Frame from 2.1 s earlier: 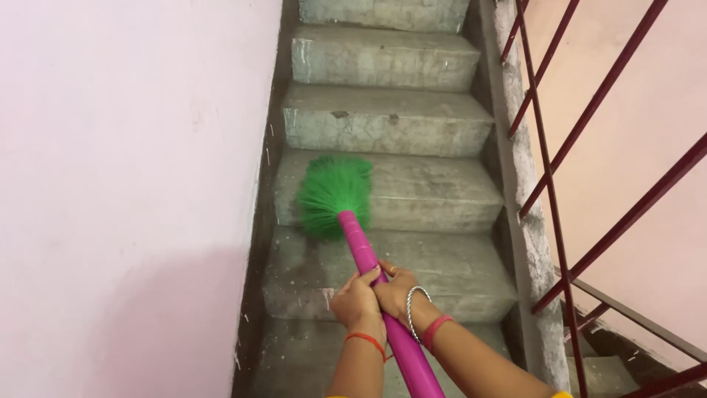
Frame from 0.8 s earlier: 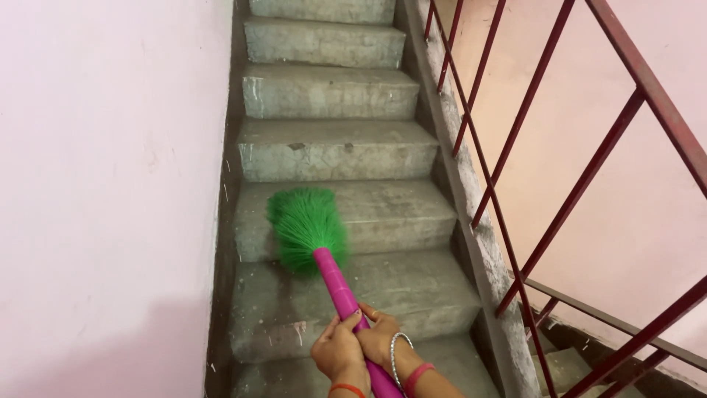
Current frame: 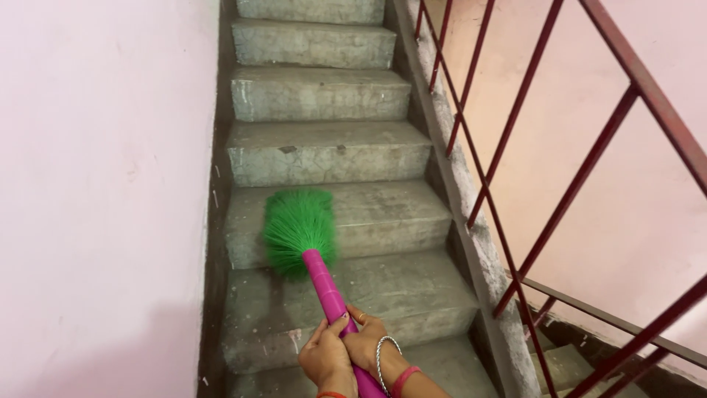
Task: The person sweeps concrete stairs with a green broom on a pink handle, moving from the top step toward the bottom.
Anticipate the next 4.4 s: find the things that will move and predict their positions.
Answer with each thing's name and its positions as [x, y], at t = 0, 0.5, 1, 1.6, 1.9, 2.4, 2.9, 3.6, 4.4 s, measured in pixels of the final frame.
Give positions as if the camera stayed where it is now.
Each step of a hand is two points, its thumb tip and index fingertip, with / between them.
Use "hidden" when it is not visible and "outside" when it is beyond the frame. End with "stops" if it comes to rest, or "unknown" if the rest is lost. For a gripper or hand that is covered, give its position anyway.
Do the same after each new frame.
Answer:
green broom with pink handle: [321, 276] [335, 275] [308, 278] [327, 278] [343, 274] [333, 275] [357, 272] [346, 275] [329, 276]
left hand: [343, 316]/[329, 317] [358, 318]/[344, 317] [333, 319]/[320, 319] [348, 319]/[337, 317] [365, 316]/[352, 314] [354, 317]/[341, 316] [374, 315]/[362, 314] [365, 317]/[353, 315] [350, 318]/[338, 317]
right hand: [339, 337]/[348, 304] [354, 340]/[363, 307] [329, 339]/[339, 307] [345, 342]/[355, 306] [361, 338]/[371, 305] [349, 340]/[358, 305] [366, 336]/[380, 303] [360, 338]/[370, 307] [345, 340]/[358, 307]

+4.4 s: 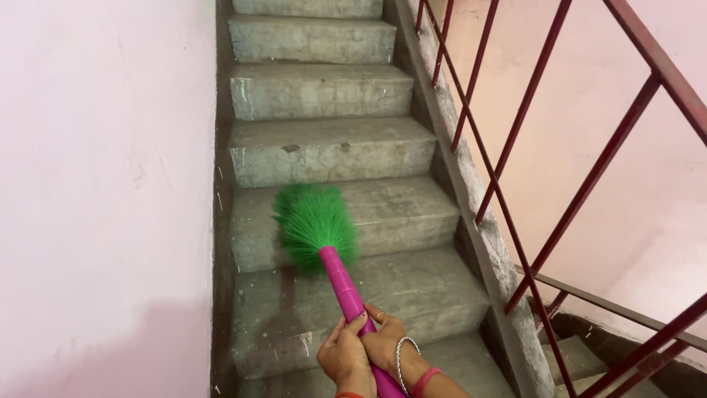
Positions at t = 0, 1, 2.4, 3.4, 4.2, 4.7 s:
green broom with pink handle: [337, 273] [356, 270] [421, 273] [416, 273] [432, 273] [465, 274]
left hand: [361, 315]/[348, 314] [379, 308]/[366, 304] [447, 308]/[430, 303] [440, 313]/[422, 310] [457, 315]/[438, 312] [491, 318]/[470, 312]
right hand: [355, 337]/[367, 303] [371, 324]/[377, 295] [435, 325]/[435, 295] [431, 329]/[436, 299] [447, 332]/[454, 302] [479, 334]/[487, 306]

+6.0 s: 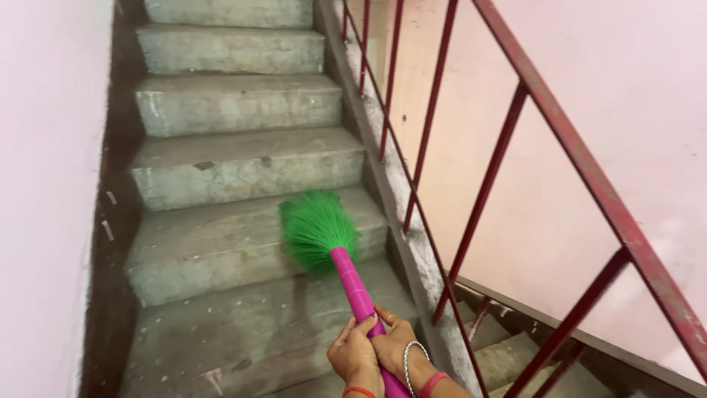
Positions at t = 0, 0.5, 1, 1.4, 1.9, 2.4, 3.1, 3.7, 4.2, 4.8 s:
green broom with pink handle: [348, 274] [348, 276] [372, 272] [342, 275] [379, 276] [352, 276] [353, 289] [372, 301] [386, 299] [334, 295]
left hand: [371, 317]/[358, 315] [367, 317]/[356, 315] [390, 315]/[377, 311] [363, 316]/[351, 313] [397, 318]/[384, 314] [376, 318]/[365, 313] [378, 331]/[365, 328] [396, 346]/[381, 342] [412, 343]/[394, 338] [358, 337]/[345, 334]
right hand: [366, 337]/[376, 305] [361, 336]/[374, 304] [385, 334]/[397, 304] [357, 334]/[367, 304] [390, 336]/[403, 307] [370, 338]/[381, 306] [372, 352]/[381, 318] [392, 365]/[397, 331] [405, 360]/[412, 328] [353, 357]/[364, 320]

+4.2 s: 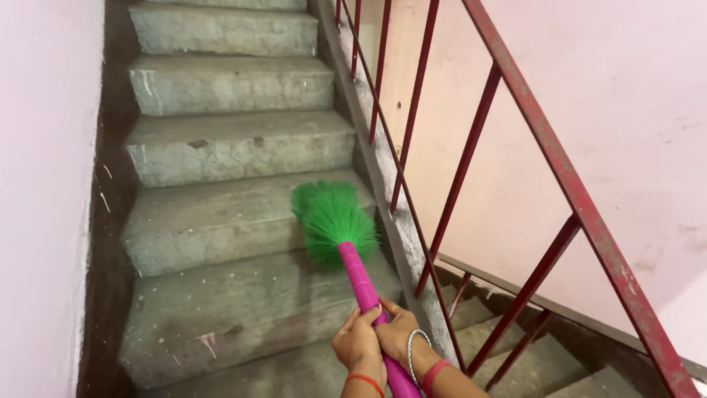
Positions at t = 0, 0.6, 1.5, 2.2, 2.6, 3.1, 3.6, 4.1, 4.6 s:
green broom with pink handle: [356, 269] [305, 264] [296, 259] [275, 262] [287, 263] [268, 263] [246, 269] [255, 269] [216, 273]
left hand: [376, 308]/[362, 305] [324, 301]/[314, 300] [312, 298]/[302, 297] [294, 299]/[284, 299] [303, 300]/[295, 299] [288, 301]/[278, 301] [262, 307]/[255, 306] [273, 306]/[266, 305] [238, 309]/[231, 309]
right hand: [371, 324]/[380, 297] [321, 320]/[334, 288] [310, 314]/[325, 286] [292, 319]/[303, 289] [300, 319]/[313, 288] [285, 321]/[300, 288] [260, 326]/[277, 294] [274, 327]/[288, 294] [240, 331]/[253, 297]

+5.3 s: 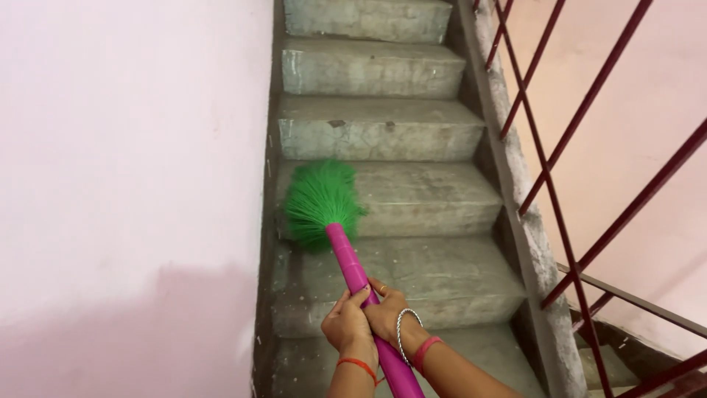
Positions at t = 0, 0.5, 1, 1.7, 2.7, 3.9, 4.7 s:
green broom with pink handle: [344, 250] [370, 249] [329, 248] [324, 252] [351, 237] [331, 256] [338, 255]
left hand: [365, 288]/[355, 285] [392, 288]/[378, 285] [351, 282]/[341, 276] [345, 282]/[336, 277] [368, 260]/[356, 260] [354, 294]/[343, 288] [358, 290]/[348, 284]
right hand: [362, 307]/[368, 277] [387, 307]/[397, 278] [343, 296]/[355, 270] [336, 297]/[347, 270] [359, 269]/[367, 253] [352, 310]/[358, 278] [350, 301]/[360, 275]

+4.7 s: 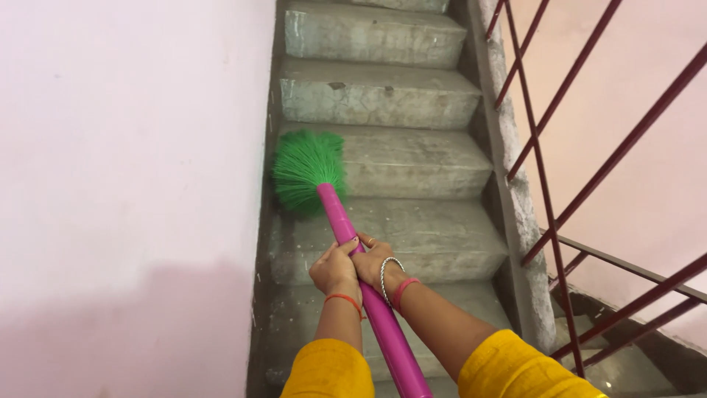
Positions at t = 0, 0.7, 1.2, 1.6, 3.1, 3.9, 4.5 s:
green broom with pink handle: [336, 210] [331, 209] [367, 213] [343, 214] [342, 213] [364, 214] [397, 215]
left hand: [354, 241]/[344, 237] [350, 241]/[338, 239] [384, 246]/[370, 243] [363, 248]/[349, 243] [363, 246]/[348, 245] [382, 249]/[367, 247] [414, 250]/[398, 246]
right hand: [345, 253]/[356, 231] [343, 254]/[351, 231] [378, 261]/[386, 237] [355, 259]/[365, 236] [355, 259]/[363, 236] [375, 263]/[380, 239] [404, 259]/[414, 240]

